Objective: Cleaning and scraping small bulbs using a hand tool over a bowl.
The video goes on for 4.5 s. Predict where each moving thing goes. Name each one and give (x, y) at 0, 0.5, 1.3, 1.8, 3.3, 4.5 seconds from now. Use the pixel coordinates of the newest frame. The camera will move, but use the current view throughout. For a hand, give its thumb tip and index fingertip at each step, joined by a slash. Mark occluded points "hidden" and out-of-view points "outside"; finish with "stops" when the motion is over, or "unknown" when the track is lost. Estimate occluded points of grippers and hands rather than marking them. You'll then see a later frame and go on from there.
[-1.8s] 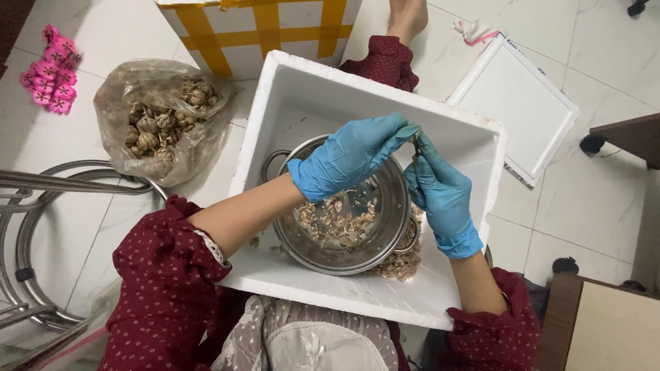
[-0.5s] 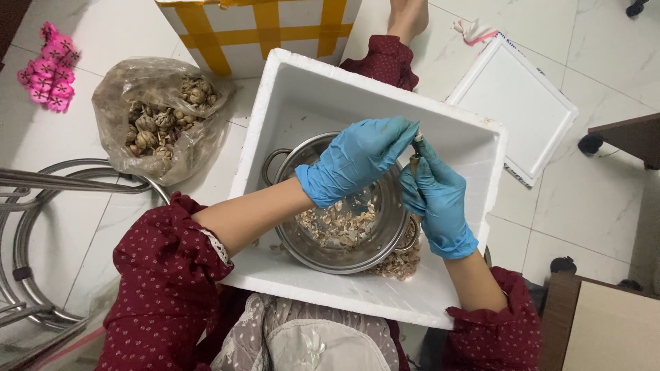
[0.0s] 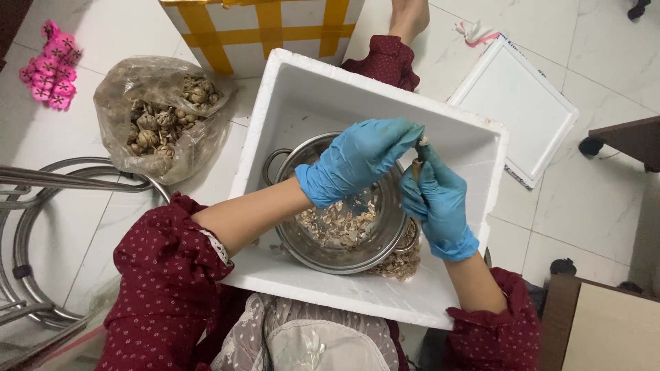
small garlic clove: (423, 140) (420, 134) (413, 133) stops
left hand: (416, 144)/(417, 132) (411, 133)/(412, 139) (411, 128)/(399, 143) (416, 131)/(401, 143) (414, 128)/(402, 140) (413, 132)/(400, 146)
right hand: (424, 162)/(419, 137) (417, 158)/(422, 135) (410, 161)/(413, 136) (411, 162)/(412, 140) (414, 162)/(410, 136) (419, 163)/(412, 139)

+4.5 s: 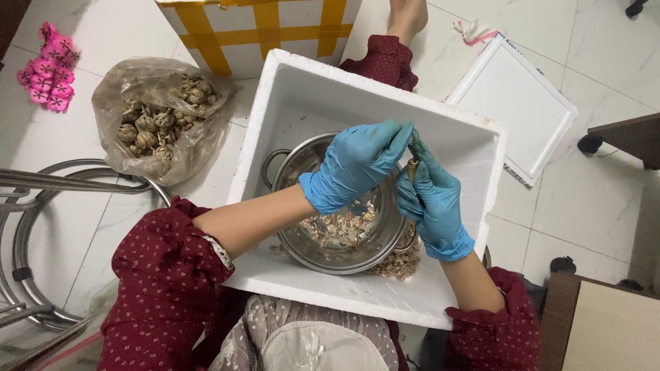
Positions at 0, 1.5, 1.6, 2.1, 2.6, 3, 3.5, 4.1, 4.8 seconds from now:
small garlic clove: (409, 136) (418, 134) (416, 135) (409, 135) (415, 137) (415, 138) (416, 142) (426, 143) (425, 143)
left hand: (410, 132)/(397, 146) (414, 137)/(407, 143) (411, 131)/(407, 138) (406, 128)/(402, 137) (409, 138)/(402, 141) (407, 140)/(399, 145) (411, 147)/(403, 146) (421, 147)/(414, 140) (417, 141)/(417, 134)
right hand: (416, 162)/(409, 139) (422, 148)/(419, 126) (422, 151)/(418, 130) (411, 160)/(413, 133) (421, 158)/(417, 133) (420, 157)/(414, 131) (423, 159)/(413, 133) (430, 156)/(424, 133) (433, 160)/(424, 133)

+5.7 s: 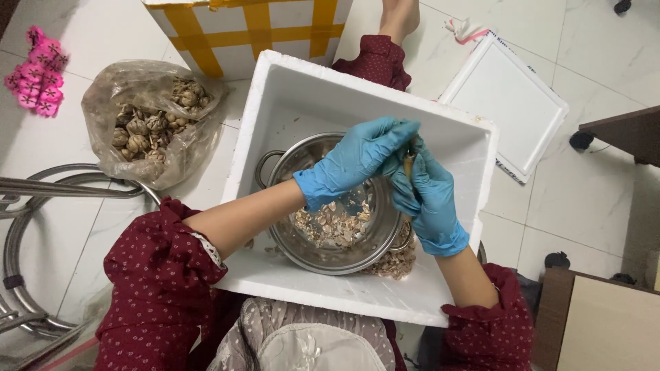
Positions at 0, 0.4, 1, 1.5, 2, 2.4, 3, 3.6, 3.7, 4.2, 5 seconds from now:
small wooden-handled knife: (408, 162) (422, 159) (436, 155) (415, 151) (404, 156) (401, 155) (400, 158) (393, 158) (392, 158) (394, 158) (400, 160)
small garlic clove: (412, 137) (411, 125) hidden hidden (399, 135) (398, 137) (396, 139) (390, 145) (389, 146) (390, 145) (395, 142)
left hand: (412, 123)/(411, 142) (401, 124)/(400, 142) (393, 111)/(404, 121) (399, 119)/(402, 136) (397, 119)/(398, 140) (397, 123)/(395, 142) (395, 123)/(390, 145) (393, 120)/(384, 144) (392, 119)/(383, 142) (390, 116)/(383, 140) (399, 119)/(393, 143)
right hand: (415, 157)/(410, 132) (430, 152)/(411, 129) (418, 146)/(414, 155) (402, 158)/(429, 117) (403, 157)/(409, 134) (400, 156)/(407, 132) (399, 158)/(406, 133) (394, 156)/(400, 134) (393, 156)/(398, 134) (391, 157)/(398, 131) (399, 160)/(408, 131)

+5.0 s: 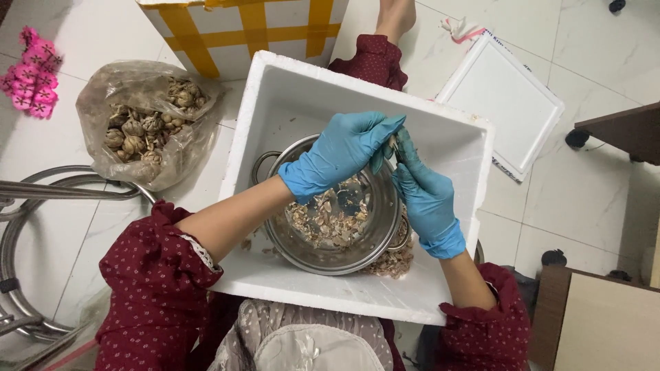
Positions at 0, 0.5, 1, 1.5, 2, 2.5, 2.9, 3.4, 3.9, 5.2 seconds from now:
left hand: (395, 120)/(390, 144) (395, 119)/(388, 144) (394, 118)/(388, 145) (391, 119)/(384, 146) (389, 118)/(382, 142) (392, 119)/(383, 145) (390, 123)/(386, 134) (392, 130)/(387, 138) (390, 134)/(385, 144) (390, 136)/(387, 142)
right hand: (396, 160)/(405, 132) (392, 162)/(396, 140) (390, 160)/(396, 139) (383, 162)/(390, 135) (385, 159)/(393, 134) (386, 161)/(392, 138) (387, 159)/(398, 134) (390, 161)/(402, 137) (393, 158)/(401, 139) (392, 159)/(397, 138)

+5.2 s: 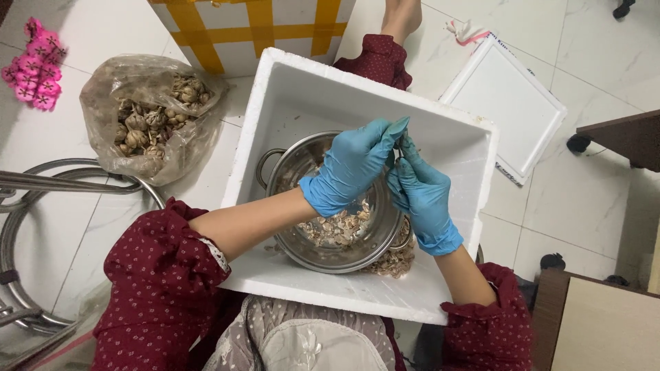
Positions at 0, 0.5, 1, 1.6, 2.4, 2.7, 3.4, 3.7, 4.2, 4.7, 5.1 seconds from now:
small wooden-handled knife: (399, 155) (398, 155) (401, 156) (402, 160) (411, 164) (406, 163) (418, 161) (416, 160) (426, 154) (412, 160) (412, 157)
small garlic clove: (397, 142) (396, 143) (398, 144) (401, 145) (407, 148) (403, 153) (416, 140) stops
left hand: (397, 134)/(393, 140) (394, 135)/(389, 143) (396, 134)/(389, 144) (402, 133)/(396, 144) (406, 134)/(400, 144) (406, 139)/(397, 144) (413, 131)/(410, 146) stops
right hand: (397, 158)/(402, 137) (397, 158)/(401, 138) (398, 159)/(403, 142) (401, 163)/(406, 145) (414, 164)/(415, 143) (406, 162)/(408, 142) (413, 159)/(420, 140) (410, 161)/(422, 140) (425, 153)/(430, 132) (410, 155)/(418, 136) (409, 158)/(414, 138)

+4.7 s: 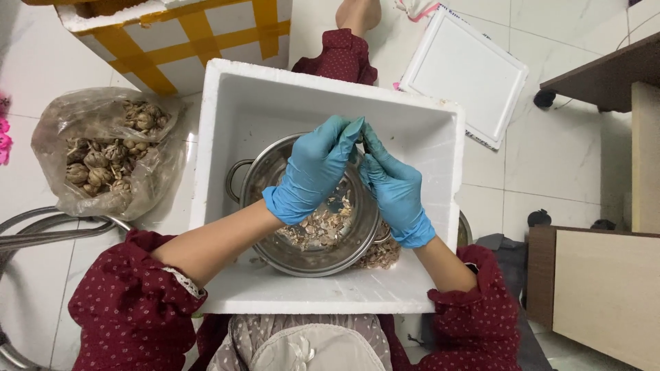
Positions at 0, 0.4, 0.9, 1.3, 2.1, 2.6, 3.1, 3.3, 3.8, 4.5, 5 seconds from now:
small wooden-handled knife: (365, 151) (365, 148) (367, 149) (368, 148) (366, 150) (363, 150) (360, 152) (375, 143) (367, 148) stops
left hand: (356, 127)/(354, 141) (356, 123)/(355, 139) (359, 123)/(356, 139) (354, 121)/(354, 137) (351, 121)/(351, 138) (354, 121)/(352, 139) (347, 116)/(350, 132) (352, 112)/(358, 129) (357, 121)/(358, 134) (360, 123)/(363, 141) (358, 129)/(352, 138)

